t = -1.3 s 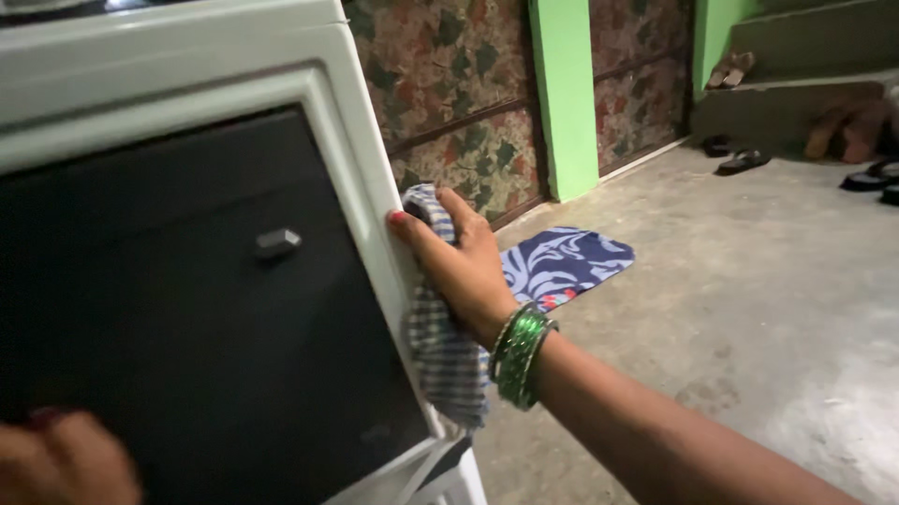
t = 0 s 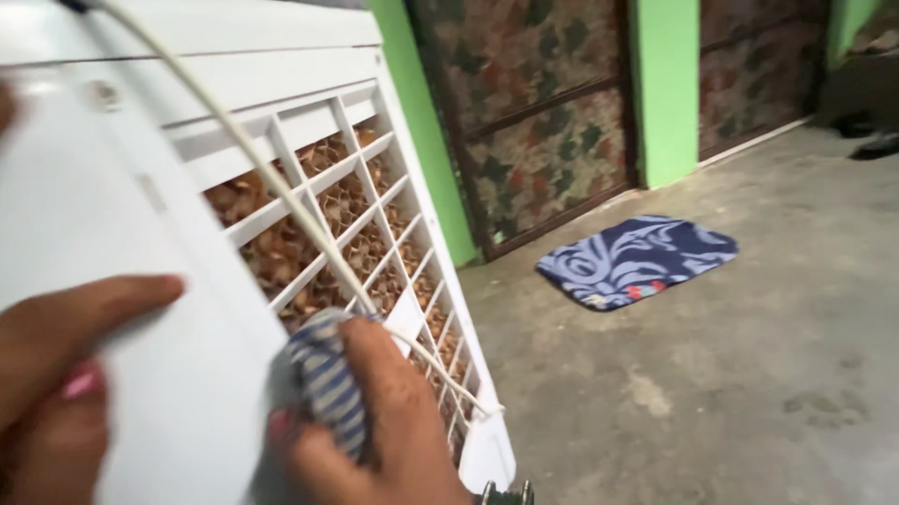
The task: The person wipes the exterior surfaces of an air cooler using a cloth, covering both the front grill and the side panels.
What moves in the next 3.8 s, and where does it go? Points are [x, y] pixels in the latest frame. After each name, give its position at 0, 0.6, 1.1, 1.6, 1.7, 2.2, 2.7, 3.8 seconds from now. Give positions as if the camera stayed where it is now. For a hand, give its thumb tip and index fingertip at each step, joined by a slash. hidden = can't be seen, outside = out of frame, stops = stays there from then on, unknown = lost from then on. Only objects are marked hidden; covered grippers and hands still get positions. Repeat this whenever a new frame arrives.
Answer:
blue and white checked cloth: [323, 393] [407, 274] [449, 295] [500, 300] [494, 308] [363, 172] [279, 246] [303, 291]
white air cooler: [239, 267] [170, 303] [225, 290] [234, 313] [225, 320] [227, 300] [238, 303] [238, 303]
left hand: [108, 361]/[159, 290] [156, 457]/[122, 387] [158, 478]/[139, 406] [78, 499]/[67, 418] [75, 442]/[56, 369] [194, 368]/[158, 327] [197, 366]/[166, 327] [196, 373]/[154, 354]
right hand: [307, 413]/[310, 360] [406, 156]/[397, 135] [432, 177]/[413, 185] [481, 176]/[458, 206] [486, 175]/[467, 194] [309, 218]/[351, 132] [273, 289]/[223, 256] [282, 193]/[253, 156]

